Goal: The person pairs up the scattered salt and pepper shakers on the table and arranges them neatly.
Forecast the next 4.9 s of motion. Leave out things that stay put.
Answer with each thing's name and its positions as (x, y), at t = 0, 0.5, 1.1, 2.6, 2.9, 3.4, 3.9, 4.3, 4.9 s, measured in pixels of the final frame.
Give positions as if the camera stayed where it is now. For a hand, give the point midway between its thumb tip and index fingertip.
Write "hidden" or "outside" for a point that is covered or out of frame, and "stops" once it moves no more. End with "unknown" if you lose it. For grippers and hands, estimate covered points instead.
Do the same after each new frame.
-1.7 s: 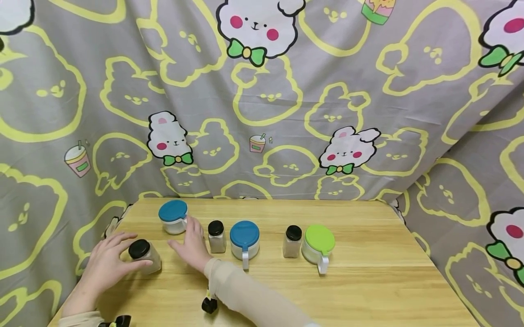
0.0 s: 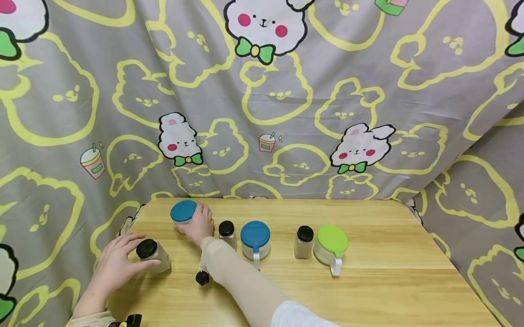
glass shaker with black cap: (153, 255) (154, 255) (154, 255) (155, 256) (152, 256) (149, 256) (145, 258) (139, 261) (137, 266)
seasoning jar with blue lid: (185, 217) (184, 217) (186, 217) (179, 224) (177, 226) (177, 232) (177, 236) (174, 241) (175, 251)
left hand: (150, 252) (151, 252) (152, 252) (152, 252) (149, 253) (146, 254) (141, 255) (136, 258) (135, 264)
right hand: (184, 214) (184, 212) (184, 213) (178, 219) (175, 222) (174, 227) (174, 231) (171, 237) unknown

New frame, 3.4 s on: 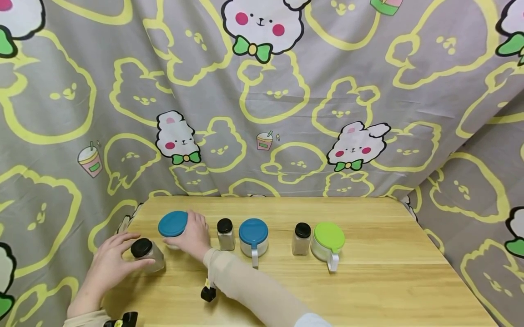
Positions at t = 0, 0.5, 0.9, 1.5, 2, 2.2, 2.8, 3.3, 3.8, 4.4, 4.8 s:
glass shaker with black cap: (147, 254) (144, 256) (137, 259) (136, 264) (135, 269) (137, 270) (148, 271) (158, 272) (169, 274) (186, 276) (200, 276)
seasoning jar with blue lid: (175, 230) (176, 234) (173, 239) (174, 249) (175, 257) (178, 261) (189, 268) (204, 277) (217, 281) (239, 284) (255, 285)
left hand: (145, 252) (140, 253) (135, 256) (134, 262) (133, 267) (135, 268) (147, 270) (157, 272) (169, 275) (188, 277) (201, 279)
right hand: (173, 225) (172, 229) (169, 235) unknown

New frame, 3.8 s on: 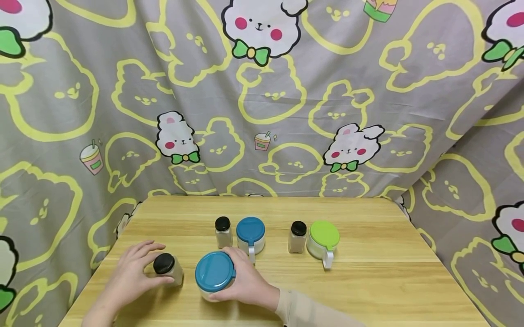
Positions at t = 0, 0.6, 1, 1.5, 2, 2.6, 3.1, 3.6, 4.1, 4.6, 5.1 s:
glass shaker with black cap: (168, 270) (185, 271) (198, 272) (214, 274) (229, 274) (249, 276) (266, 278) (283, 279) (303, 280) (319, 282) (335, 283)
seasoning jar with blue lid: (215, 276) (237, 279) (252, 280) (271, 278) (289, 279) (309, 279) (325, 280) (340, 280) (356, 278) (367, 273) (376, 271)
left hand: (168, 270) (187, 273) (199, 274) (216, 276) (231, 276) (252, 279) (269, 281) (287, 282) (307, 283) (324, 286) (339, 288)
right hand: (212, 274) (232, 278) (247, 279) (269, 276) (288, 277) (309, 278) (326, 278) (343, 277) (358, 274) (370, 270) (381, 268)

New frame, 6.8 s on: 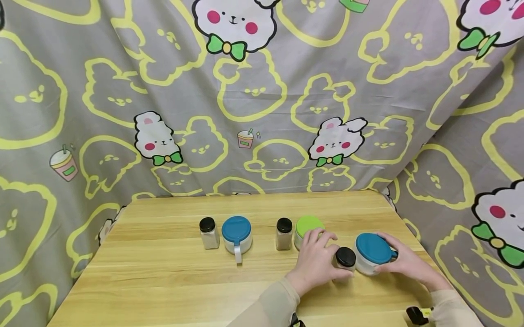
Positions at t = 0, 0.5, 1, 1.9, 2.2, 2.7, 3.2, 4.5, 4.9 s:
glass shaker with black cap: (344, 263) (349, 251) (350, 240) (351, 233) stops
seasoning jar with blue lid: (372, 253) (375, 246) (377, 242) (377, 239) (377, 238) (377, 237) (375, 234) stops
left hand: (347, 268) (353, 255) (355, 243) (357, 236) stops
right hand: (378, 251) (381, 242) (384, 237) (383, 234) (383, 233) (384, 232) (385, 230) (381, 230) (379, 231)

